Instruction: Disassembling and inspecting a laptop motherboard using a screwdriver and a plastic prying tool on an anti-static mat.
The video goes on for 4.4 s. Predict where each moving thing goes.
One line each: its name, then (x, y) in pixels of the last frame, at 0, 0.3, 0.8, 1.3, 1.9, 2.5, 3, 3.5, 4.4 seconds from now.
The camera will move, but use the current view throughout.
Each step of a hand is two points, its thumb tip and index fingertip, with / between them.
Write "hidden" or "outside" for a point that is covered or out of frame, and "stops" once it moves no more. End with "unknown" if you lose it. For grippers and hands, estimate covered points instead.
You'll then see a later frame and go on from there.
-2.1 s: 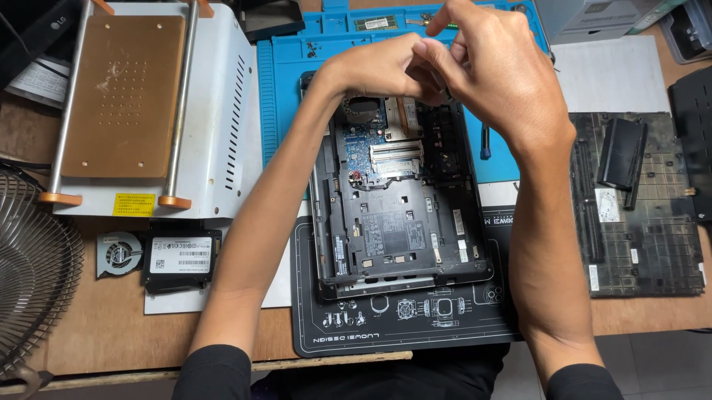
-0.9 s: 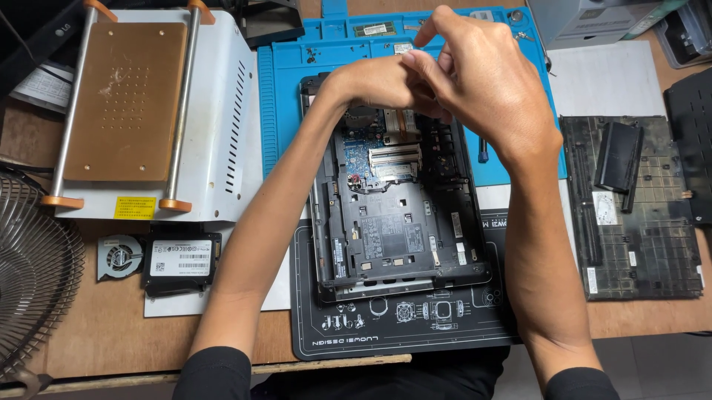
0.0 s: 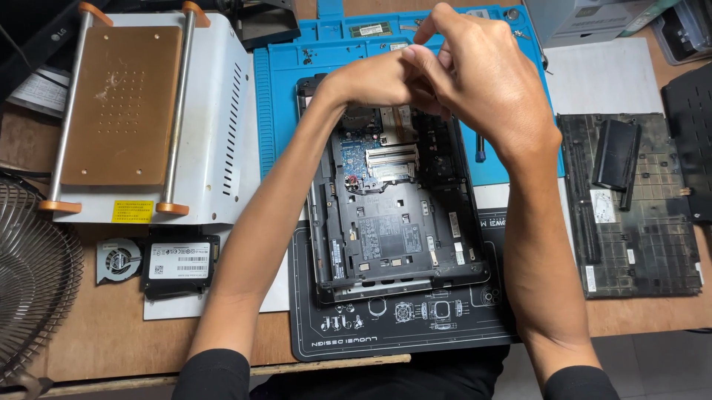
black and white screwdriver: hidden hidden (446, 97) (466, 92) (500, 55) (509, 56) (507, 70) (498, 88) (511, 89)
left hand: (439, 109)/(443, 110) (447, 118)/(444, 114) (435, 103)/(448, 100) (432, 76)/(439, 72) (430, 89)/(430, 86) (368, 43)/(368, 47) (366, 37)/(369, 37) (374, 34)/(373, 42) (377, 40)/(375, 45)
right hand: (407, 56)/(426, 46) (415, 51)/(431, 42) (422, 51)/(436, 39) (445, 65)/(465, 50) (497, 5)/(538, 47) (506, 9)/(553, 38) (495, 30)/(541, 47) (481, 58)/(497, 41) (498, 65)/(519, 42)

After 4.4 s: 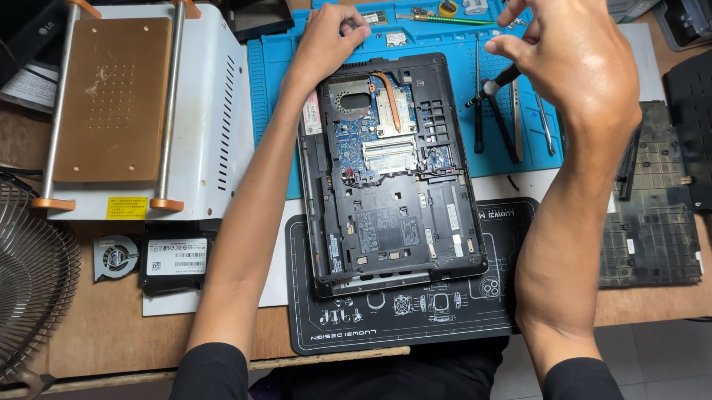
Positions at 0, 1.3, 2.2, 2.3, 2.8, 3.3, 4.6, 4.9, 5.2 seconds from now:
black and white screwdriver: (505, 77) (497, 85) (493, 93) (491, 95) (482, 90) (488, 48) (507, 55) (517, 27) (527, 52)
left hand: (369, 30)/(368, 35) (370, 34)/(368, 32) (373, 35)/(371, 33) (373, 35)/(370, 34) (373, 34)/(370, 32) (383, 32)/(380, 32) (422, 68)/(422, 54) (424, 67)/(426, 53) (430, 112)/(428, 107)
right hand: (492, 52)/(513, 29) (488, 69)/(496, 54) (483, 86)/(505, 82) (487, 90)/(503, 78) (480, 86)/(505, 94) (493, 52)/(496, 52) (511, 65)/(508, 50) (525, 37)/(542, 48) (515, 50)/(538, 69)

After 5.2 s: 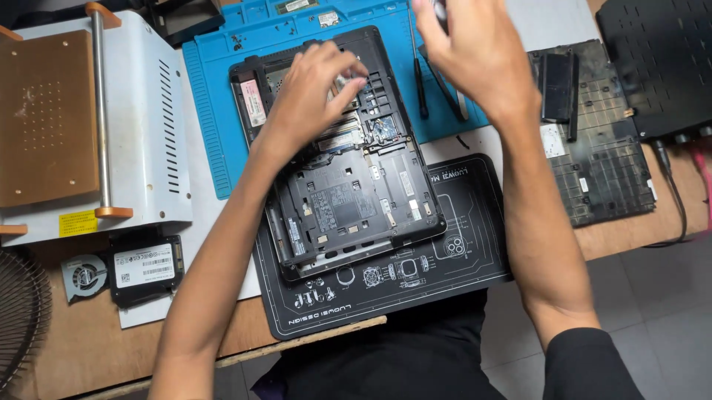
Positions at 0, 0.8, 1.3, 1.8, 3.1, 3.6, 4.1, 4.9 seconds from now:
black and white screwdriver: (441, 11) (410, 86) stops
silver metal tweezers: (461, 100) (461, 100) (451, 62) (441, 75) (460, 63) (463, 88) (411, 133) (373, 183)
left hand: (363, 86)/(360, 82) (330, 165)/(334, 155) (328, 164)/(332, 155) (327, 164)/(331, 154) (327, 163)/(330, 155) (327, 163)/(329, 155) (325, 157)/(328, 157) outside
right hand: (425, 10)/(449, 25) (460, 75)/(446, 66) (457, 82)/(465, 79) (477, 78)/(473, 73) (467, 56)/(466, 54) (447, 64)/(445, 53) (398, 112)/(393, 104) (350, 193)/(365, 181)

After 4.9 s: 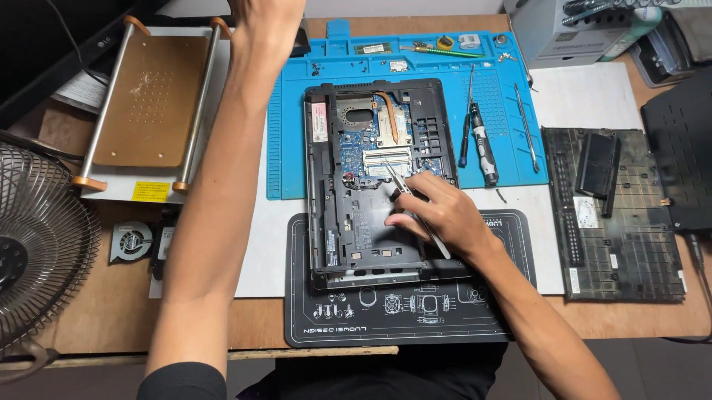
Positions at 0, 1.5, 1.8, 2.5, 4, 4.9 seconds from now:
silver metal tweezers: (417, 211) (430, 213) (448, 203) (507, 140) (498, 145) (481, 144)
right hand: (389, 217)/(403, 210) (402, 207)/(399, 192) (431, 175)/(435, 162) (472, 138)/(459, 135) (463, 141)/(463, 140) (445, 143)/(448, 141)

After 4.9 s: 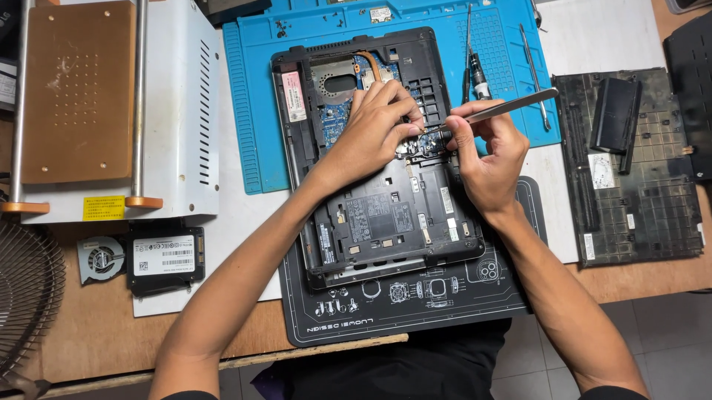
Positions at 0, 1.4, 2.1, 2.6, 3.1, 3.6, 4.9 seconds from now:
silver metal tweezers: (495, 111) (515, 114) (491, 109) (462, 119) (455, 126) (454, 132) (450, 131)
right hand: (451, 114)/(454, 110) (487, 115)/(468, 120) (472, 123)/(458, 146) (456, 127)/(445, 133) (447, 129)/(437, 131) (444, 130)/(434, 131) (440, 132)/(432, 134)

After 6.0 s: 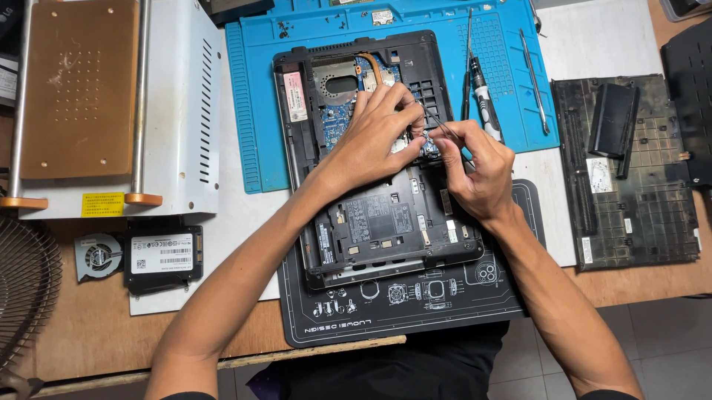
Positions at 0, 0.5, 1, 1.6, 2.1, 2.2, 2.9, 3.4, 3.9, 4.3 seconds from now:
silver metal tweezers: (452, 137) (444, 132) (438, 132) (438, 141) (452, 132) (442, 137) (508, 123) (495, 123) (493, 117) (494, 116)
right hand: (440, 134)/(433, 136) (438, 134)/(432, 136) (432, 136)/(429, 140) (425, 137)/(425, 139) (450, 134)/(428, 128) (446, 139)/(426, 127) (490, 123)/(494, 116) (477, 127)/(485, 115) (474, 121)/(484, 107) (475, 118)/(485, 104)

